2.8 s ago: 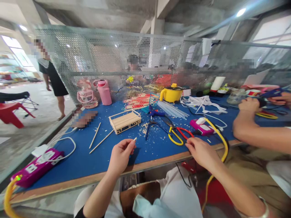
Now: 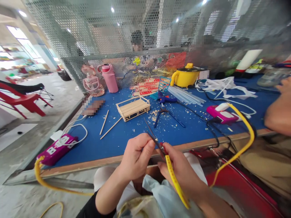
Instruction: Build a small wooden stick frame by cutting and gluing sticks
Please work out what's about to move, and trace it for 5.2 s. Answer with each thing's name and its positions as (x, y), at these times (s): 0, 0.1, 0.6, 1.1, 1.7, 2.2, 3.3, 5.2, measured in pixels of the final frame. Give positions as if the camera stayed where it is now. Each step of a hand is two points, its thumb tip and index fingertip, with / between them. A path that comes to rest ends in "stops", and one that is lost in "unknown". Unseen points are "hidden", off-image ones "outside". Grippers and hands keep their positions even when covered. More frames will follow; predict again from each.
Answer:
scissors with red and yellow handles: (167, 160) (167, 160) (176, 138) (191, 122) (193, 117) stops
wooden stick frame: (133, 108) (133, 108) (133, 108) (133, 108) (134, 106) (138, 103) (144, 112) (134, 118)
short wooden stick piece: (155, 141) (156, 142) (152, 135) (147, 133) hidden hidden (155, 96) hidden
left hand: (154, 142)/(157, 154) (153, 140)/(153, 154) (152, 137)/(155, 135) (146, 131)/(147, 138) (129, 116)/(124, 112) (131, 109)/(131, 104) (127, 105)/(130, 106) (120, 123)/(119, 124)
right hand: (159, 164)/(158, 160) (162, 166)/(159, 160) (164, 142)/(169, 145) (183, 116)/(188, 118) (139, 121)/(139, 122) (138, 113)/(137, 115) (155, 92)/(155, 94) (153, 117)/(153, 120)

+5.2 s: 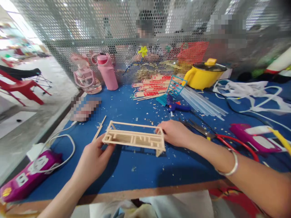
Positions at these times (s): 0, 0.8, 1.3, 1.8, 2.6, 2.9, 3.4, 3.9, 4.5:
wooden stick frame: (135, 138) (144, 147) (126, 151) (127, 149) (127, 147) stops
short wooden stick piece: hidden (161, 106) (130, 147) (128, 152) (128, 155) (131, 157) (131, 158) (132, 155) (132, 155)
left hand: (116, 143)/(116, 141) (123, 158)/(124, 145) (129, 162)/(108, 145) (132, 159)/(117, 151) (129, 159)/(117, 151) (130, 160)/(114, 149) (129, 160)/(117, 150) (128, 160)/(119, 153) (129, 159)/(119, 152)
right hand: (161, 134)/(160, 137) (158, 107)/(157, 101) (126, 147)/(133, 148) (130, 152)/(130, 155) (133, 154)/(131, 162) (132, 160)/(129, 161) (135, 155)/(133, 163) (134, 151)/(136, 160) (135, 151)/(137, 160)

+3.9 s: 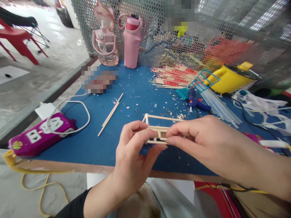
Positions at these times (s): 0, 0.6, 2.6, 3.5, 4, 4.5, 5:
wooden stick frame: (169, 130) (170, 130) (184, 137) (169, 131) (167, 119) (175, 119) (175, 119)
short wooden stick piece: (164, 139) (164, 139) (195, 197) (176, 154) (176, 155) (180, 150) (175, 141)
left hand: (160, 143)/(155, 134) (159, 143)/(155, 133) (200, 213)/(202, 196) (174, 153)/(174, 156) (174, 156)/(176, 157) (178, 150)/(177, 155) (175, 143)/(174, 146)

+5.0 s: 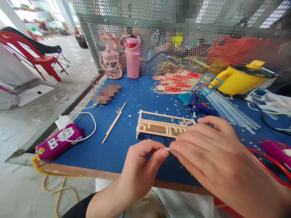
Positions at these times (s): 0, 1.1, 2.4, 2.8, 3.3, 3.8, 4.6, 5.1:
wooden stick frame: (166, 127) (157, 123) (173, 129) (173, 129) (172, 129) stops
short wooden stick piece: (167, 149) (153, 127) (165, 172) stops
left hand: (168, 151)/(168, 153) (151, 130)/(157, 129) (148, 128)/(166, 105) (151, 127)/(168, 106) (150, 126)/(165, 104) (149, 126)/(165, 105) (150, 125)/(167, 105) (152, 119)/(160, 98)
right hand: (179, 144)/(174, 152) (157, 125)/(157, 132) (172, 170)/(166, 175) (172, 171)/(167, 177) (169, 172)/(167, 177) (169, 173)/(167, 177) (169, 172)/(166, 177) (170, 174)/(167, 179)

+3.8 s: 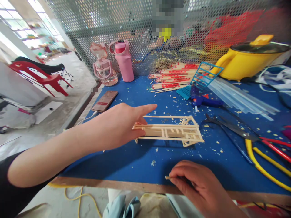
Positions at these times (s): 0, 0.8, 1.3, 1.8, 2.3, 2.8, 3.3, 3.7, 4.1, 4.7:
wooden stick frame: (167, 131) (168, 131) (167, 130) (167, 130) (167, 130) (163, 140) (163, 146) (152, 141) (152, 139) (156, 138)
short wooden stick piece: (167, 177) (167, 177) (168, 178) (170, 181) (170, 181) (170, 183) (189, 180) (145, 137) (143, 138) (142, 136)
left hand: (143, 130)/(157, 106) (143, 129)/(159, 106) (141, 124)/(148, 101) (142, 154)/(141, 156) (143, 154)/(141, 148) (133, 140)/(136, 141) (132, 145)/(124, 136) (139, 141)/(147, 137) (140, 137)/(148, 137) (139, 137)/(146, 138)
right hand: (173, 177)/(170, 182) (172, 176)/(170, 182) (174, 179)/(172, 185) (175, 180)/(175, 187) (176, 179)/(173, 185) (175, 180)/(175, 187) (187, 168)/(188, 176) (149, 136)/(152, 143) stops

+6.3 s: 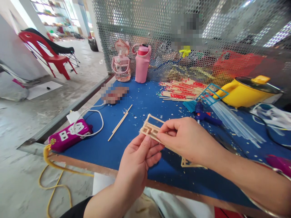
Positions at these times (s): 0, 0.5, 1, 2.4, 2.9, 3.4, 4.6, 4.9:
wooden stick frame: (167, 138) (164, 136) (164, 136) (176, 136) (173, 136) (176, 134) stops
short wooden stick piece: (155, 134) (163, 147) hidden hidden hidden hidden (164, 135) (170, 137)
blue hot glue gun: (207, 117) (207, 117) (207, 117) hidden hidden (245, 137) (218, 105) (218, 105)
left hand: (152, 136)/(154, 134) (155, 143)/(163, 154) (152, 158)/(151, 173) (160, 114)/(160, 112) (161, 114)/(161, 112) (144, 118)/(146, 113) (144, 120)/(167, 124) (153, 126)/(160, 124)
right hand: (160, 133)/(162, 141) (170, 146)/(171, 154) (203, 175)/(196, 160) unknown

